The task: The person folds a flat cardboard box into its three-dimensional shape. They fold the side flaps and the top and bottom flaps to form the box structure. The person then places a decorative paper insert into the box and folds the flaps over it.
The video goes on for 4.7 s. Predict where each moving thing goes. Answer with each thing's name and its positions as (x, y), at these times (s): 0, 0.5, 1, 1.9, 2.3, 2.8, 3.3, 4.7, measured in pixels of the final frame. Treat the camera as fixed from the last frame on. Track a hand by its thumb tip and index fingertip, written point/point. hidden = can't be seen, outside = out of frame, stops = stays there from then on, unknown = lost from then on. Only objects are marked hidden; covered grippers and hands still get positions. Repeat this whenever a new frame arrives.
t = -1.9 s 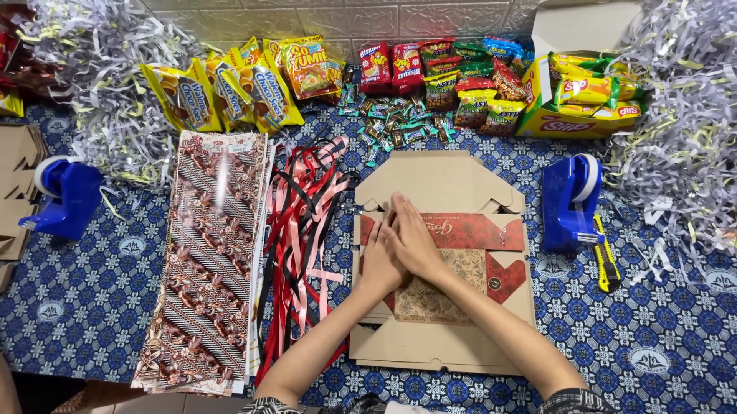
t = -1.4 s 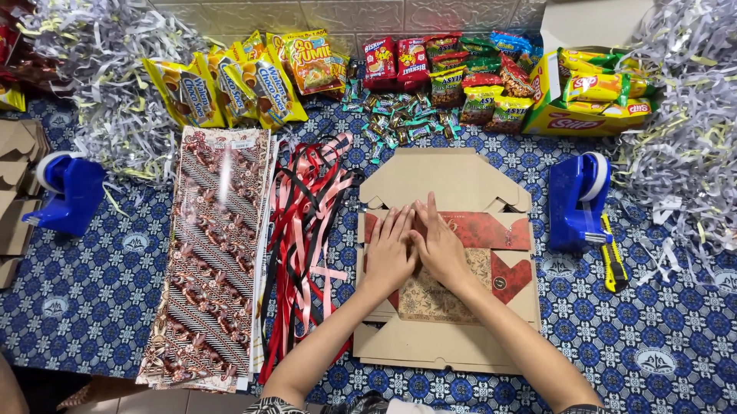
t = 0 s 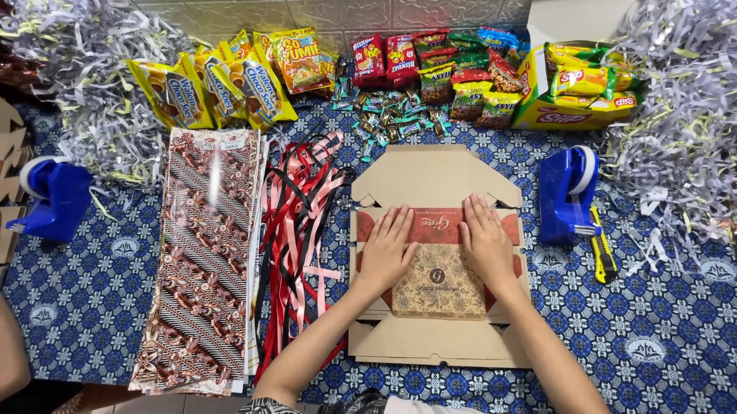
left hand: (418, 245)/(413, 212) (413, 246)/(410, 213) (422, 237)/(411, 211) (404, 243)/(401, 214) (403, 248)/(401, 216) (403, 245)/(401, 212) (401, 244)/(400, 212) (435, 261)/(438, 231)
right hand: (460, 225)/(464, 201) (416, 235)/(411, 213) (460, 230)/(456, 208) (459, 231)/(456, 208) (385, 240)/(382, 217) (410, 237)/(404, 215) (449, 239)/(444, 216) (431, 248)/(432, 218)

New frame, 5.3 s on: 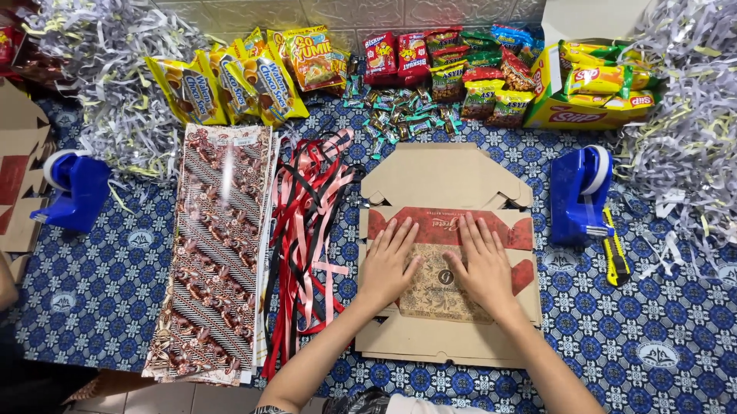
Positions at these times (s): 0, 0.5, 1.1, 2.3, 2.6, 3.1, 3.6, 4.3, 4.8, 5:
brown cardboard box blank with red print: (447, 258) (445, 261) (446, 262) (439, 227) (441, 231) (443, 248) stops
left hand: (421, 258)/(418, 226) (404, 259)/(402, 233) (401, 264)/(385, 231) (412, 279)/(411, 246) (414, 280)/(411, 246) (413, 281)/(409, 257) (413, 270)/(412, 259) (421, 218)/(419, 188) stops
right hand: (445, 255)/(459, 220) (470, 265)/(517, 233) (434, 332)/(434, 282) (426, 125)/(435, 129) (443, 123)/(444, 122) (437, 256)/(439, 239) (434, 254)/(435, 236) (436, 251)/(435, 235) (424, 227)/(416, 206) (426, 217)/(424, 214)

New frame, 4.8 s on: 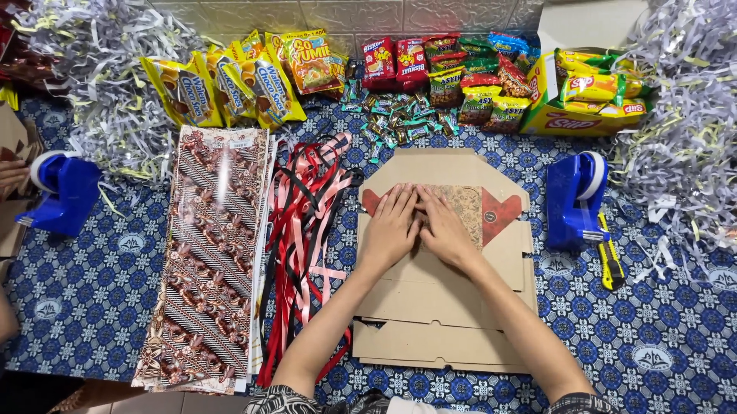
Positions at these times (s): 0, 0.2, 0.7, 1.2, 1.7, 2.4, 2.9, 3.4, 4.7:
left hand: (419, 222)/(417, 192) (419, 222)/(417, 191) (420, 222)/(417, 190) (425, 220)/(420, 190) (489, 214)/(486, 190) (410, 211)/(408, 185) (412, 219)/(408, 191) (407, 214)/(404, 187) (469, 218)/(466, 193)
right hand: (425, 231)/(417, 209) (427, 221)/(425, 217) (451, 211)/(451, 212) (476, 211)/(469, 195) (472, 213)/(473, 189) (477, 212)/(474, 185) (401, 203)/(398, 176) (404, 208)/(400, 185) (477, 206)/(474, 186)

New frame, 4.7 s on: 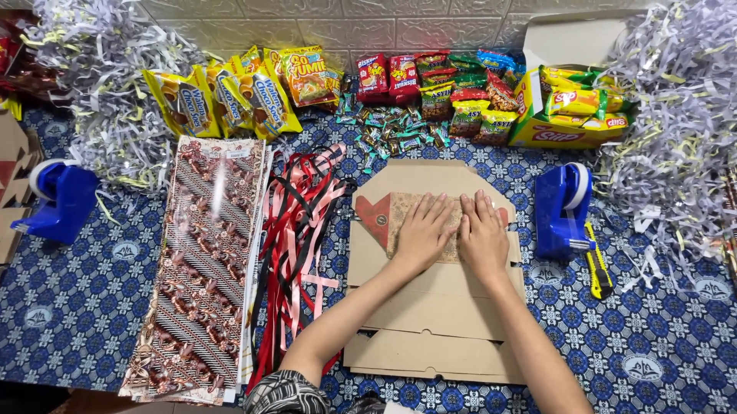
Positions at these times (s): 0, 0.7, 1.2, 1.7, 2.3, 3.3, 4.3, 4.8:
brown cardboard box blank with red print: (435, 256) (430, 258) (429, 259) (430, 258) (430, 240) stops
left hand: (456, 228)/(454, 203) (394, 220)/(398, 196) (393, 221)/(383, 197) (411, 277)/(416, 243) (412, 253)/(419, 223) (455, 214)/(458, 189) stops
right hand: (464, 216)/(462, 196) (458, 217)/(454, 198) (466, 216)/(488, 198) (487, 232)/(463, 213) (478, 176)/(503, 155) (482, 182)/(480, 190) (483, 178)/(490, 202) (489, 170)/(495, 200)

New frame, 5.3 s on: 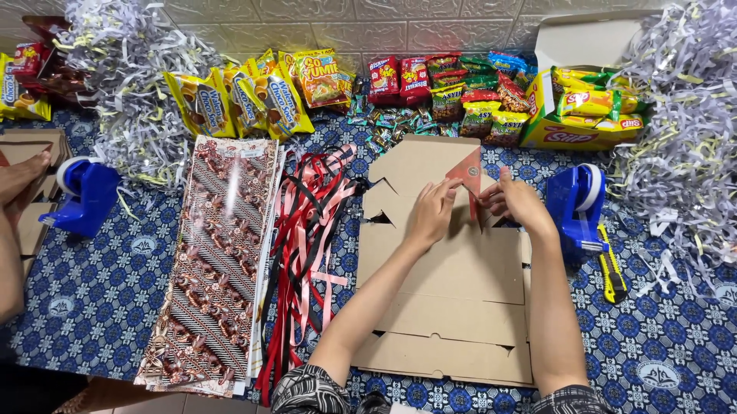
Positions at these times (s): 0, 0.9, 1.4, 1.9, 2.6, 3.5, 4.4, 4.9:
left hand: (455, 189)/(462, 182) (465, 213)/(466, 195) (466, 213)/(468, 196) (467, 215)/(468, 197) (466, 214)/(467, 197) (465, 214)/(469, 199) (467, 211)/(475, 198) (498, 204)/(487, 176)
right hand: (505, 171)/(480, 199) (472, 230)/(468, 219) (493, 244)/(491, 238) (497, 239)/(497, 238) (524, 248)/(519, 219) (497, 287)/(502, 294) (443, 287)/(458, 283) (436, 286)/(464, 255)

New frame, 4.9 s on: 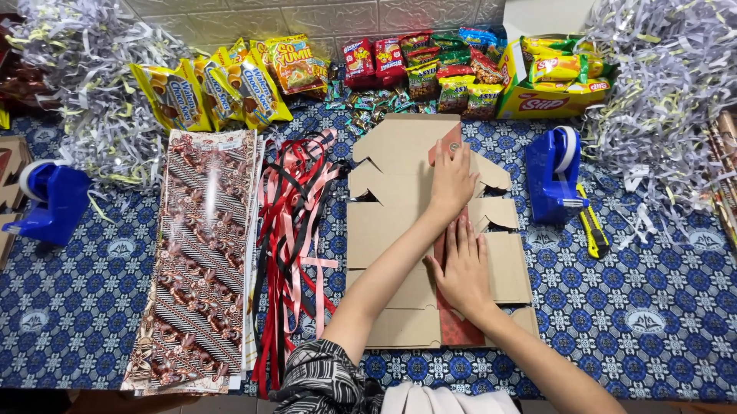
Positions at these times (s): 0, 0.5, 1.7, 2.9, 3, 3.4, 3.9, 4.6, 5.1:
left hand: (480, 173)/(466, 147) (479, 162)/(459, 135) (475, 142)/(463, 114) (451, 130)/(455, 109) (415, 114)/(432, 104) (383, 118)/(398, 105) (383, 118)/(398, 105) (389, 118)/(402, 104) (405, 117)/(421, 105)
right hand: (426, 257)/(451, 223) (429, 290)/(455, 251) (406, 309)/(439, 262) (418, 292)/(443, 254) (417, 291)/(444, 253) (423, 279)/(445, 244) (366, 297)/(352, 266) (400, 155)/(412, 128) (426, 154)/(437, 131)

